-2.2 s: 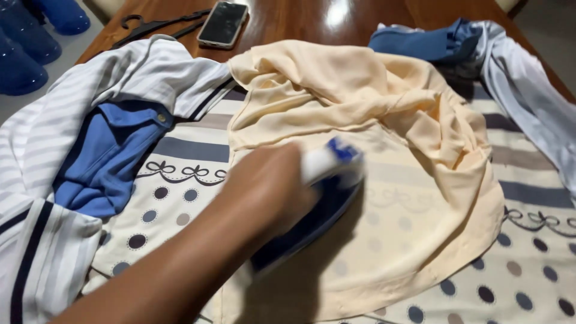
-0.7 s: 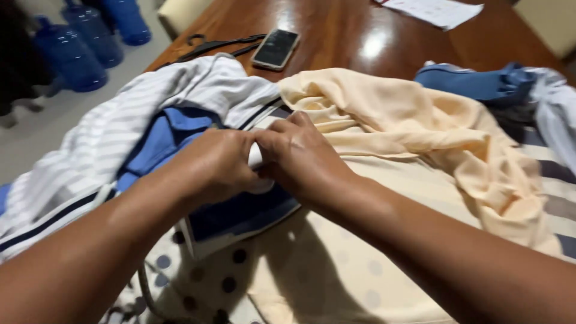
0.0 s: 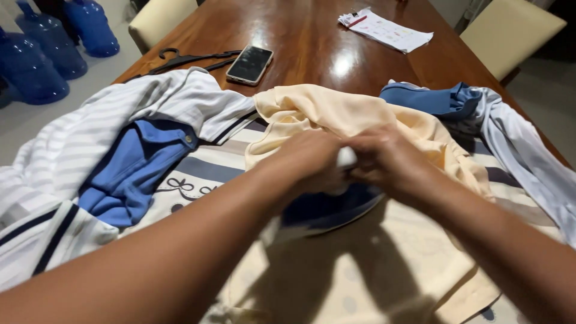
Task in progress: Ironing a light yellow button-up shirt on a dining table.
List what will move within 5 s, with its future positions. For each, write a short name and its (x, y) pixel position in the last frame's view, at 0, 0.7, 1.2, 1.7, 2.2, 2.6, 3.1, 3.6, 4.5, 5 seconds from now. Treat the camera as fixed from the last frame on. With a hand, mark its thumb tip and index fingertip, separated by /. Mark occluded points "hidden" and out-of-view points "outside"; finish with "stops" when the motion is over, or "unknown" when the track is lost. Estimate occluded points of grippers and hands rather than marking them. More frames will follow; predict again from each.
blue and white clothes iron: (326, 198) (381, 190) (276, 204) (351, 190) (359, 187) (265, 259) (387, 194) (307, 185) (329, 228) (311, 253)
left hand: (336, 187)/(338, 163) (395, 178)/(387, 162) (294, 193)/(273, 182) (359, 184)/(380, 110) (372, 148)/(381, 117) (285, 238)/(301, 178) (404, 159)/(403, 151) (314, 170)/(312, 149) (349, 198)/(352, 187) (336, 222)/(347, 192)
right hand: (359, 172)/(340, 150) (417, 174)/(402, 137) (307, 169)/(295, 147) (382, 163)/(381, 130) (390, 159)/(398, 131) (306, 229)/(292, 192) (429, 162)/(439, 141) (358, 156)/(360, 122) (372, 209)/(356, 174) (350, 225)/(338, 191)

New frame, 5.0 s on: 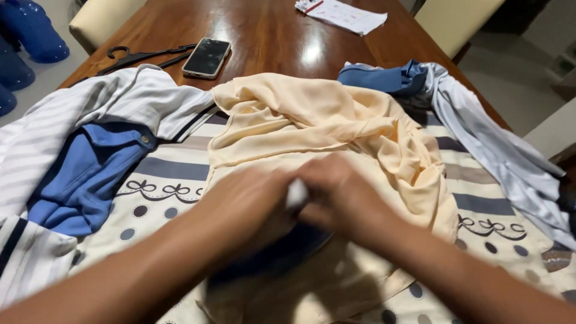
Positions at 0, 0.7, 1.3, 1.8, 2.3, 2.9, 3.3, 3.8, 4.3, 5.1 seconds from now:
blue and white clothes iron: (265, 243) (338, 208) (356, 238) (231, 279) (306, 155) (177, 196) (328, 154) (167, 201) (232, 176) (317, 156)
left hand: (286, 210)/(295, 180) (353, 187)/(350, 175) (378, 207)/(374, 202) (244, 248)/(248, 218) (319, 138)/(322, 122) (185, 172)/(187, 156) (343, 131)/(341, 119) (183, 177)/(181, 154) (241, 151)/(240, 133) (332, 135)/(333, 117)
right hand: (302, 212)/(286, 181) (371, 185)/(353, 151) (396, 226)/(377, 186) (270, 252)/(245, 210) (342, 135)/(328, 105) (211, 161)/(192, 140) (356, 133)/(346, 105) (207, 166)/(175, 144) (262, 146)/(243, 120) (340, 134)/(331, 107)

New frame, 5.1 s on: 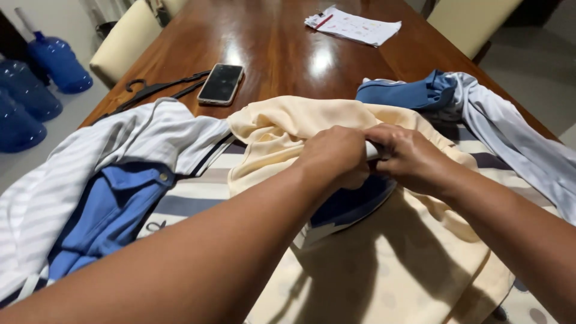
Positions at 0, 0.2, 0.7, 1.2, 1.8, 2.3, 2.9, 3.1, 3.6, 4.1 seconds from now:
blue and white clothes iron: (344, 193) (318, 218) (344, 202) (326, 226) (179, 247) (384, 305) outside (428, 287) outside (375, 236)
left hand: (360, 171)/(358, 150) (333, 187)/(329, 174) (358, 168)/(354, 158) (335, 187)/(334, 187) (200, 229)/(203, 196) (410, 311)/(405, 269) outside/(353, 291) (470, 297)/(449, 268) outside/(243, 303) (400, 217)/(387, 198)
right hand: (368, 169)/(356, 139) (349, 186)/(331, 156) (374, 169)/(354, 141) (357, 191)/(337, 164) (212, 211)/(203, 195) (440, 282)/(405, 230) outside/(334, 286) (492, 289)/(455, 237) outside/(233, 310) (415, 219)/(382, 179)

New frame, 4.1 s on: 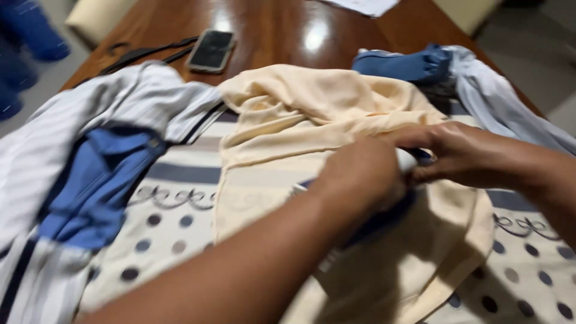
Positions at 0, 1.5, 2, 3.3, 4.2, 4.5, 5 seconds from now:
blue and white clothes iron: (369, 205) outside (97, 263) (230, 226) (216, 266) (308, 232) (235, 262)
light yellow button-up shirt: (347, 171) (277, 167) (312, 181) (344, 159) (342, 161) (337, 167) (342, 163)
left hand: (396, 186)/(383, 169) outside (110, 257)/(122, 219) (233, 213)/(231, 190) (210, 263)/(219, 227) (310, 221)/(304, 201) (242, 259)/(241, 227)
right hand: (410, 189)/(379, 150) (200, 232)/(201, 226) outside (399, 207)/(410, 196) (414, 230)/(417, 219) (434, 226)/(433, 214) (425, 216)/(434, 211)

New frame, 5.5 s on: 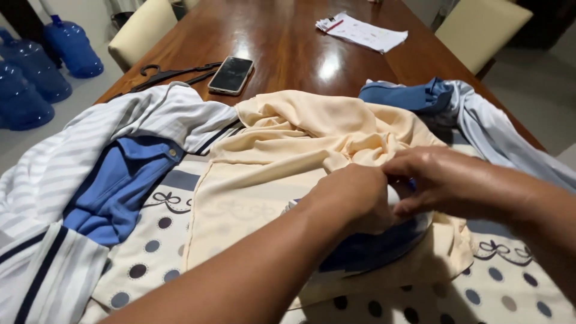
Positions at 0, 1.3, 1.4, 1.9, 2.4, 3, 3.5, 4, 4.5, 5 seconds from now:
blue and white clothes iron: (369, 232) (221, 285) (255, 274) (349, 247) (239, 253) (239, 269) (368, 223) (214, 257) (361, 232) (259, 240)
left hand: (396, 218)/(376, 203) (240, 279)/(239, 253) (267, 265)/(266, 243) (360, 230)/(356, 213) (256, 239)/(264, 206) (257, 257)/(266, 227) (380, 211)/(378, 196) (241, 247)/(240, 222) (369, 220)/(365, 207) (276, 226)/(273, 204)
right hand: (392, 217)/(378, 189) (259, 263)/(250, 235) (295, 256)/(280, 225) (372, 223)/(364, 188) (277, 226)/(259, 195) (287, 239)/(273, 213) (414, 201)/(392, 175) (265, 227)/(255, 203) (399, 206)/(389, 180) (297, 209)/(287, 187)

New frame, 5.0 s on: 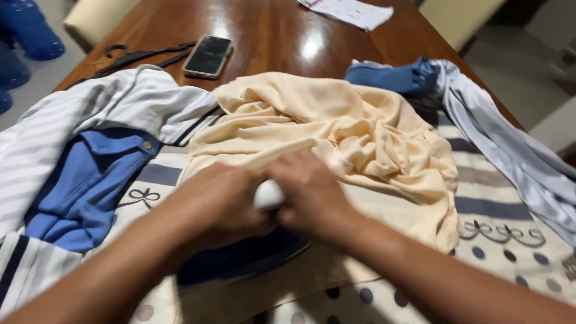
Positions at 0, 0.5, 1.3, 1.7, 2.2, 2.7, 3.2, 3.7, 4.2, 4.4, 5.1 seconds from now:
blue and white clothes iron: (243, 238) (327, 229) (376, 222) (180, 300) (364, 251) (193, 321) (371, 255) (396, 255) (414, 259) (450, 243) (502, 252)
light yellow button-up shirt: (324, 171) (324, 171) (324, 171) (324, 171) (324, 171) (324, 171) (324, 171) (324, 171) (352, 176) (363, 175) (376, 175)
left hand: (260, 223)/(256, 199) (340, 209)/(355, 188) (393, 202)/(395, 189) (196, 291)/(205, 252) (381, 230)/(380, 208) (208, 308)/(215, 270) (389, 249)/(386, 226) (414, 239)/(404, 215) (422, 245)/(400, 224) (463, 212)/(452, 193) (518, 229)/(499, 214)
right hand: (281, 204)/(270, 181) (363, 202)/(349, 166) (399, 199)/(400, 166) (227, 262)/(213, 237) (400, 219)/(381, 185) (234, 295)/(217, 260) (406, 248)/(389, 210) (457, 222)/(434, 193) (481, 222)/(477, 220) (530, 234)/(533, 242) (529, 232)/(527, 239)

